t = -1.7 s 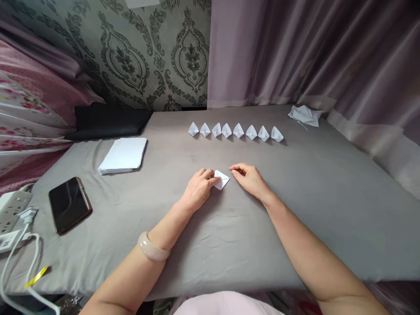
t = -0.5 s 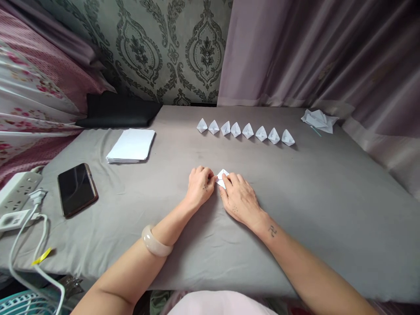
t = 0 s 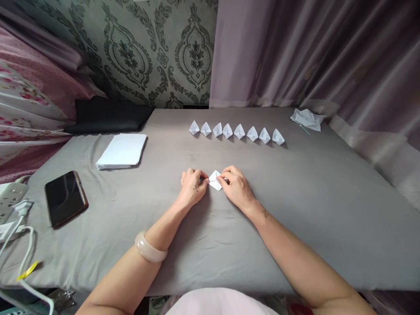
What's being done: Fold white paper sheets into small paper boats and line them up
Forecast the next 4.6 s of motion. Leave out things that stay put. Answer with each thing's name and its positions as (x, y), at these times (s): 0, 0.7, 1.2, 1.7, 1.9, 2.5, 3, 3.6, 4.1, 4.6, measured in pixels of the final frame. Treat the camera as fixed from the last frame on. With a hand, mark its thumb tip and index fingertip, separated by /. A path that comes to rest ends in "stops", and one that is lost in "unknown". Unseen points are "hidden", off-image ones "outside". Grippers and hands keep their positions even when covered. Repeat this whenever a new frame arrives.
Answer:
left hand: (207, 180)/(207, 179) (213, 183)/(213, 185) (219, 181)/(214, 175) (215, 181)/(213, 183) (211, 178)/(211, 181) (208, 183)/(209, 187) (210, 178)/(211, 182) (212, 177)/(208, 181) (211, 177)/(207, 182) (212, 179)/(221, 176)
right hand: (219, 178)/(218, 180) (222, 184)/(222, 180) (221, 181)/(220, 178) (225, 177)/(223, 177) (227, 176)/(224, 176) (228, 182)/(225, 184) (225, 177)/(224, 181) (225, 175)/(226, 181) stops

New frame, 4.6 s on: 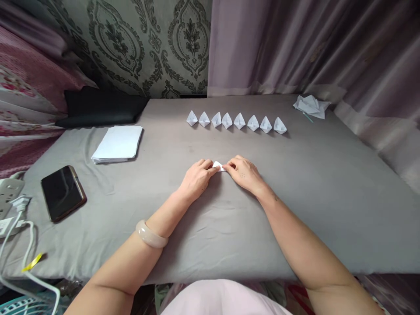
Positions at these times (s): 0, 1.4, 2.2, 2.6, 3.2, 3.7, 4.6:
left hand: (211, 171)/(220, 168) (195, 179)/(202, 182) (202, 178)/(211, 175) (199, 177)/(210, 174) (201, 168)/(208, 167) (214, 170)/(213, 170) (224, 166)/(222, 168)
right hand: (226, 165)/(228, 170) (213, 180)/(214, 168) (214, 181)/(216, 169) (216, 177)/(216, 165) (216, 174)/(217, 168) (221, 170)/(220, 168) (225, 164)/(226, 159)

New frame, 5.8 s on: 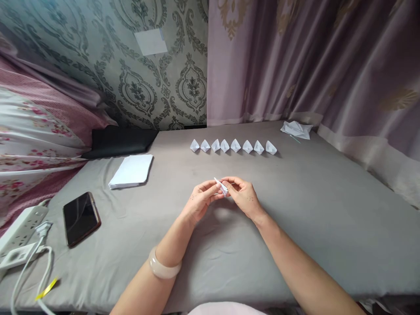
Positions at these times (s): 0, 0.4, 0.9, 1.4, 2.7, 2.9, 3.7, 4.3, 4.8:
right hand: (222, 182)/(221, 181) (221, 185)/(219, 180) (220, 187)/(219, 181) (221, 188)/(220, 179) (225, 184)/(226, 183) (226, 184)/(225, 183) (224, 186)/(228, 187) (224, 185)/(224, 184) (226, 193)/(221, 195)

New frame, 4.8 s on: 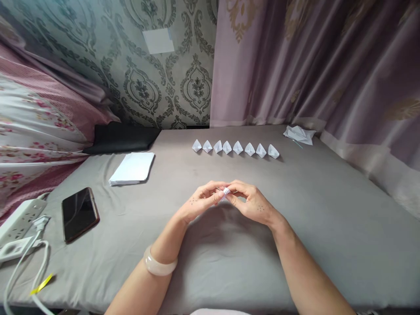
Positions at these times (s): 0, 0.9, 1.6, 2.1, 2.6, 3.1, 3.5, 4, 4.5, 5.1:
white folded paper boat: (226, 192) (223, 185) (222, 192) (219, 194) (215, 194) (216, 196) (216, 194) (219, 194) (220, 195) (220, 197)
left hand: (224, 193)/(230, 188) (223, 191)/(219, 193) (223, 187)/(223, 191) (221, 185)/(218, 194) (219, 191)/(216, 190) (217, 186)/(216, 197) (220, 197)/(223, 192) (220, 198)/(225, 191) (221, 200)/(226, 193) (216, 199)/(224, 193)
right hand: (228, 196)/(223, 198) (228, 191)/(227, 191) (223, 188)/(221, 191) (220, 189)/(222, 189) (220, 194)/(217, 192) (220, 193)/(215, 193) (223, 193)/(218, 192) (225, 193)/(220, 194) (225, 195)/(220, 194) (228, 196)/(222, 196)

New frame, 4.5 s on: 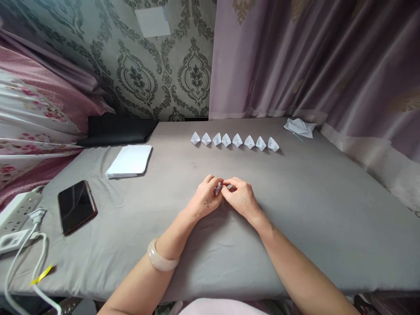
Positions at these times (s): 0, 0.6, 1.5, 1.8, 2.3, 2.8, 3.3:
left hand: (220, 192)/(225, 185) (215, 191)/(223, 185) (209, 193)/(219, 185) (216, 188)/(219, 188) (218, 189)/(218, 192) (214, 191)/(218, 194) (215, 191)/(218, 195)
right hand: (225, 187)/(220, 186) (227, 188)/(221, 188) (229, 198)/(221, 197) (228, 199)/(221, 198) (228, 198)/(221, 197) (226, 198)/(222, 200) (222, 197)/(220, 199)

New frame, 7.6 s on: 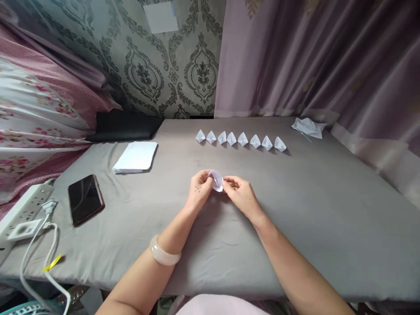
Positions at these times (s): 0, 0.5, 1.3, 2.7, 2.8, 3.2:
white folded paper boat: (216, 180) (224, 182) (221, 189) (197, 166) (193, 159) (188, 133)
left hand: (216, 177)/(217, 174) (222, 183)/(224, 186) (221, 181)/(223, 185) (197, 163)/(195, 167) (186, 158)/(188, 165) (187, 159)/(188, 163)
right hand: (224, 182)/(223, 179) (225, 182)/(222, 183) (225, 182)/(221, 184) (203, 174)/(200, 178) (199, 165)/(197, 169) (190, 139)/(188, 142)

